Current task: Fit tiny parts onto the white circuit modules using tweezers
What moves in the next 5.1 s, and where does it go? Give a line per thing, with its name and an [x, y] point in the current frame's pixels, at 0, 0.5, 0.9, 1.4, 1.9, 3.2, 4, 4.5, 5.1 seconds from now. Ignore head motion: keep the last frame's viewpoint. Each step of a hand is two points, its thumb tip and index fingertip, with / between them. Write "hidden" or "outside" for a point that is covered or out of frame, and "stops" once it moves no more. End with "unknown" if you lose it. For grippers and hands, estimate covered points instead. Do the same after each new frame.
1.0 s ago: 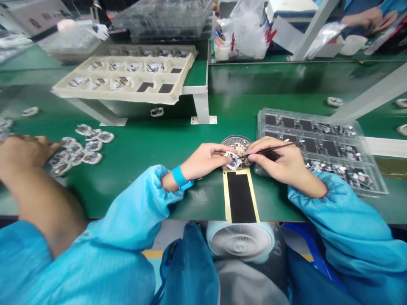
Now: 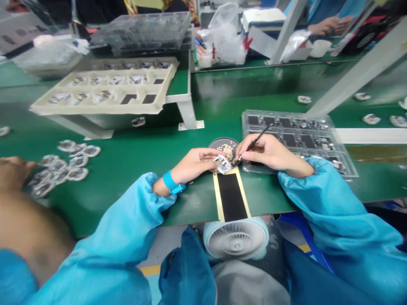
black tweezers: [253, 143] [315, 113] [314, 106] [238, 143] [243, 146] [247, 142] [239, 147] stops
white circuit module: [223, 164] [215, 158] [213, 156] [220, 151] [221, 152] stops
small circuit board: hidden hidden [306, 119] [222, 151] stops
left hand: [221, 165]/[226, 155] [223, 158]/[222, 153] [222, 156]/[219, 151] [215, 145]/[220, 145] [220, 158]/[220, 140] [224, 161]/[226, 143] [229, 164]/[225, 142] [230, 163]/[226, 143] [227, 155]/[225, 153]
right hand: [241, 158]/[241, 155] [303, 119]/[306, 119] [296, 118]/[304, 114] [228, 153]/[226, 141] [225, 157]/[234, 148] [227, 155]/[242, 150] [224, 158]/[229, 145] [224, 158]/[229, 149] [221, 157]/[231, 152]

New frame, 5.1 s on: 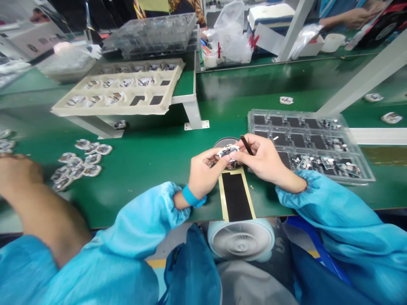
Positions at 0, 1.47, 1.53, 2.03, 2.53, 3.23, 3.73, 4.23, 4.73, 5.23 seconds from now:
black tweezers: [247, 146] [242, 141] [244, 141] [268, 137] [258, 137] [255, 140] [237, 159] [235, 158] [257, 147] [251, 152]
white circuit module: [228, 152] [170, 120] [170, 119] hidden hidden hidden [153, 120] stops
white circuit module: [114, 98] [114, 98] [114, 98] [114, 98] [116, 99] [205, 140] [211, 156] [213, 158] [222, 162] [223, 162]
left hand: [233, 155]/[230, 152] [171, 121]/[172, 125] [170, 119]/[170, 120] [100, 94]/[108, 98] [115, 105]/[116, 98] [211, 141]/[207, 131] [217, 157]/[216, 150] [217, 158]/[217, 152] [225, 160]/[224, 155] [224, 160]/[224, 155]
right hand: [226, 156]/[237, 152] [237, 143]/[235, 142] [237, 143]/[236, 142] [265, 131]/[259, 137] [248, 142]/[250, 139] [246, 148]/[246, 145] [229, 166]/[228, 163] [228, 165]/[227, 164] [242, 152]/[244, 150] [236, 157]/[235, 155]

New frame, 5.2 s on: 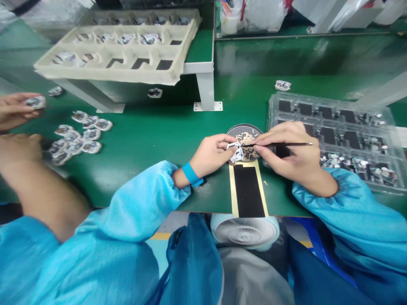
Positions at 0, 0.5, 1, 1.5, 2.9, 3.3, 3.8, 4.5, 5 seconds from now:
black tweezers: [277, 144] [279, 147] [283, 147] [289, 141] [285, 152] [354, 156] [357, 157] [260, 133] [263, 132]
white circuit module: [235, 152] [235, 150] [235, 149] [239, 149] [240, 133] [237, 146] [236, 148] [237, 137] [240, 138]
small circuit board: hidden hidden hidden hidden hidden [333, 163] [335, 164] [238, 139] [239, 139]
left hand: [238, 150]/[239, 144] [237, 156]/[239, 142] [238, 146]/[242, 137] [244, 150]/[239, 142] [237, 134]/[235, 125] [244, 141]/[240, 136] [235, 137]/[240, 137] [227, 131]/[236, 125] [241, 150]/[240, 125]
right hand: [257, 148]/[257, 146] [258, 151]/[259, 148] [259, 154]/[260, 150] [265, 142]/[274, 140] [261, 156]/[263, 153] [333, 160]/[343, 162] [331, 165]/[348, 161] [242, 143]/[244, 147] [243, 141]/[251, 150]

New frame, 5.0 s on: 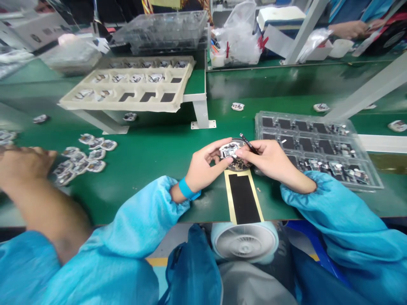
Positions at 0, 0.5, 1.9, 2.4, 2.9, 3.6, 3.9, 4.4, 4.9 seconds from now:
black tweezers: [249, 145] [250, 146] [251, 150] [256, 144] [245, 158] [250, 142] [306, 125] [269, 137] [276, 139]
white circuit module: [230, 151] [236, 152] [245, 158] [234, 161] [234, 162] [174, 118] [152, 116] stops
white circuit module: [238, 107] [238, 107] [238, 107] [238, 107] [238, 107] [238, 107] [238, 107] [239, 126] [240, 147]
left hand: [233, 161]/[231, 140] [235, 162]/[233, 141] [237, 159]/[237, 154] [235, 159]/[235, 154] [231, 161]/[234, 154] [175, 117]/[173, 118] [211, 137]/[207, 139] [224, 113]/[219, 106] [230, 159]/[236, 140]
right hand: [234, 153]/[242, 160] [234, 157]/[239, 147] [237, 152]/[238, 149] [243, 145]/[242, 146] [238, 162]/[233, 156] [245, 146]/[243, 144] [295, 118]/[280, 137] [255, 144]/[256, 142] [258, 146]/[258, 144]

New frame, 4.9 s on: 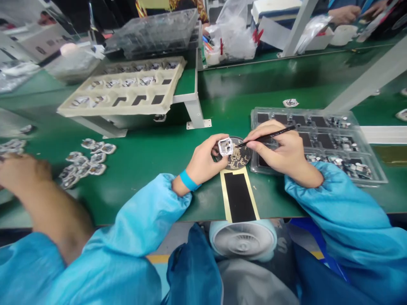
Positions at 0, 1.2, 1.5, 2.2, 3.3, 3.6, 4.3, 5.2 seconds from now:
black tweezers: [266, 136] [313, 110] [356, 115] [293, 110] [248, 140] stops
white circuit module: [225, 147] [223, 149] [227, 155] [216, 157] [217, 150] stops
small circuit board: hidden hidden [342, 124] [279, 114] [228, 153] [227, 154] [227, 152] [226, 150]
left hand: [224, 159]/[228, 140] [229, 159]/[220, 142] [231, 160]/[226, 145] [227, 155]/[225, 148] [222, 147]/[224, 138] [221, 142]/[222, 140] [227, 159]/[226, 137] [229, 157]/[226, 137]
right hand: [248, 145]/[248, 142] [317, 103]/[295, 117] [342, 122]/[356, 122] [276, 123]/[279, 118] [232, 157]/[237, 157] [232, 158]/[236, 158] [229, 156]/[234, 158] [230, 152]/[236, 155]

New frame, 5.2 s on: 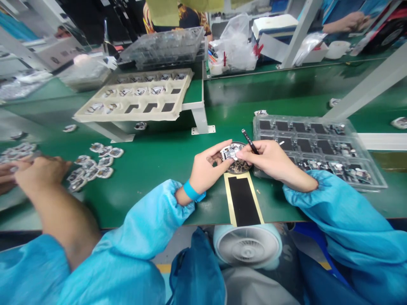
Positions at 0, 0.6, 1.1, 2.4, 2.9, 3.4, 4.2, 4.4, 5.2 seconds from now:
black tweezers: [251, 144] [250, 144] [247, 146] [245, 155] [242, 145] [279, 132] [270, 136] [266, 146] [254, 145]
white circuit module: [231, 152] [234, 152] [239, 153] [233, 157] [201, 141] [175, 123] stops
white circuit module: [261, 113] [261, 113] [261, 113] [261, 113] [261, 113] [261, 113] [243, 139] [240, 149] [237, 155]
left hand: [234, 160]/[231, 141] [235, 161]/[232, 143] [239, 163]/[236, 144] [231, 160]/[235, 155] [201, 141]/[201, 136] unknown
right hand: [236, 156]/[241, 159] [235, 157]/[240, 151] [236, 157]/[235, 151] [239, 158]/[236, 155] [243, 149]/[241, 148] [271, 128]/[264, 141] [260, 140]/[260, 139] [252, 152]/[250, 149] [245, 145]/[246, 145]

